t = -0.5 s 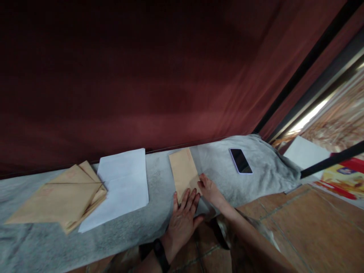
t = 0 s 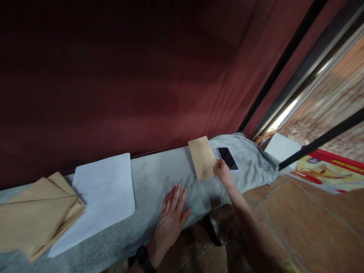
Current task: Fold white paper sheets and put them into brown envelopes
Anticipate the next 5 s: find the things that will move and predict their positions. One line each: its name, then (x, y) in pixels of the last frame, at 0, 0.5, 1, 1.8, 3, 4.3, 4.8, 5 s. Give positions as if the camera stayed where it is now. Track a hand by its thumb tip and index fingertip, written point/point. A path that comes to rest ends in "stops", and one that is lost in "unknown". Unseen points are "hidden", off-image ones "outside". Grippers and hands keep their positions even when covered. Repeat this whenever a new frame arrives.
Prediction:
brown envelope: (203, 157) (206, 162) (212, 162) stops
white paper sheet: (102, 197) (102, 197) (102, 197) (104, 197) (171, 182) stops
left hand: (188, 210)/(186, 191) (187, 211)/(187, 193) (146, 201)/(136, 190) (122, 208)/(124, 206) (180, 201)/(173, 187) (170, 184)/(169, 171) (163, 183)/(154, 174) (161, 184)/(151, 177)
right hand: (217, 165)/(214, 162) (194, 176)/(194, 167) (193, 179)/(190, 172) (185, 185)/(180, 179) (187, 179)/(184, 171) (171, 182)/(170, 172) (180, 178)/(183, 166) (182, 177)/(186, 166)

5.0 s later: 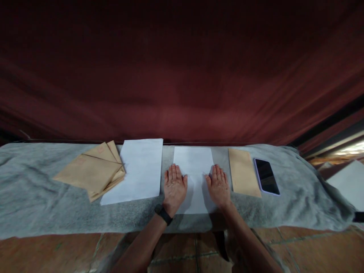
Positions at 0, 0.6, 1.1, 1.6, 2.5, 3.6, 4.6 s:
left hand: (185, 177)/(178, 166) (190, 171)/(188, 160) (188, 173)/(184, 162) (187, 171)/(184, 160) (183, 165)/(178, 156) (193, 199)/(196, 183) (189, 162)/(185, 153)
right hand: (208, 177)/(213, 166) (197, 175)/(199, 165) (191, 163)/(190, 155) (196, 159)/(199, 150) (206, 165)/(209, 156) (199, 193)/(198, 179) (198, 160)/(201, 152)

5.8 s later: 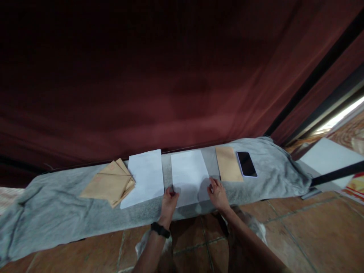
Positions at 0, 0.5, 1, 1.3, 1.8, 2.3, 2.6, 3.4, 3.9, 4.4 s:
white paper sheet: (190, 177) (190, 177) (189, 181) (191, 181) (191, 186) stops
left hand: (177, 193)/(174, 188) (179, 192)/(176, 193) (169, 198)/(170, 197) (172, 202)/(173, 191) (167, 202)/(178, 191) (190, 174)/(190, 164) (183, 171)/(181, 163) (186, 180)/(185, 170) (186, 187)/(184, 175) (193, 192)/(189, 180)
right hand: (210, 188)/(208, 179) (214, 186)/(209, 179) (213, 196)/(203, 187) (212, 192)/(204, 186) (215, 196)/(203, 189) (190, 169)/(188, 163) (189, 170)/(189, 162) (190, 179)/(191, 169) (194, 183)/(194, 171) (199, 184)/(199, 173)

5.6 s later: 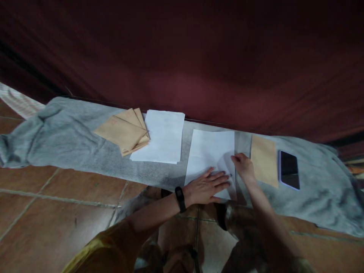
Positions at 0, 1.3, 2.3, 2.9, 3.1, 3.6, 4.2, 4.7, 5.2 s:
left hand: (221, 201)/(231, 186) (212, 176)/(209, 160) (212, 175)/(209, 160) (212, 166)/(213, 153) (212, 156)/(213, 145) (210, 147)/(208, 137) (211, 144)/(213, 135) (204, 141)/(200, 132) (215, 180)/(217, 163)
right hand: (233, 157)/(232, 159) (217, 173)/(224, 160) (219, 168)/(225, 156) (217, 163)/(220, 152) (216, 160)/(216, 148) (219, 152)/(221, 143) (213, 143)/(214, 136) (219, 144)/(224, 137) (227, 153)/(228, 145)

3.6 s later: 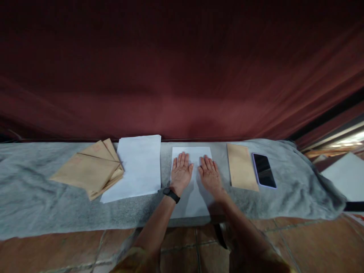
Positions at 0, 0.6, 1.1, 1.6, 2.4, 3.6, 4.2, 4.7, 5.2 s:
white paper sheet: (193, 179) (192, 180) (191, 180) (192, 179) (192, 179) (193, 168) (194, 166) (193, 170) (193, 171)
left hand: (191, 165)/(187, 155) (191, 162)/(192, 153) (184, 161)/(179, 152) (201, 201)/(200, 181) (192, 219)/(202, 203) (176, 181)/(175, 169) (175, 177)/(171, 164) (175, 179)/(173, 166) (174, 180)/(175, 170)
right hand: (200, 169)/(201, 159) (193, 161)/(193, 153) (199, 160)/(203, 152) (208, 168)/(208, 159) (214, 174)/(208, 164) unknown

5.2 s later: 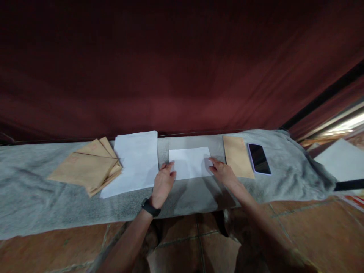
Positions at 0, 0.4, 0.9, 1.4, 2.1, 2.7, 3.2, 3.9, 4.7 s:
left hand: (172, 173)/(173, 163) (194, 177)/(195, 165) (197, 182)/(197, 167) (189, 178)/(183, 166) (190, 163)/(189, 152) (190, 163)/(183, 153) (190, 167)/(182, 155) (186, 166)/(177, 156) (190, 164)/(187, 154)
right hand: (211, 168)/(208, 160) (200, 165)/(198, 156) (194, 173)/(193, 162) (202, 171)/(205, 159) (190, 158)/(190, 152) (198, 160)/(203, 150) (196, 161)/(198, 151) (198, 162)/(201, 151) (200, 160)/(203, 150)

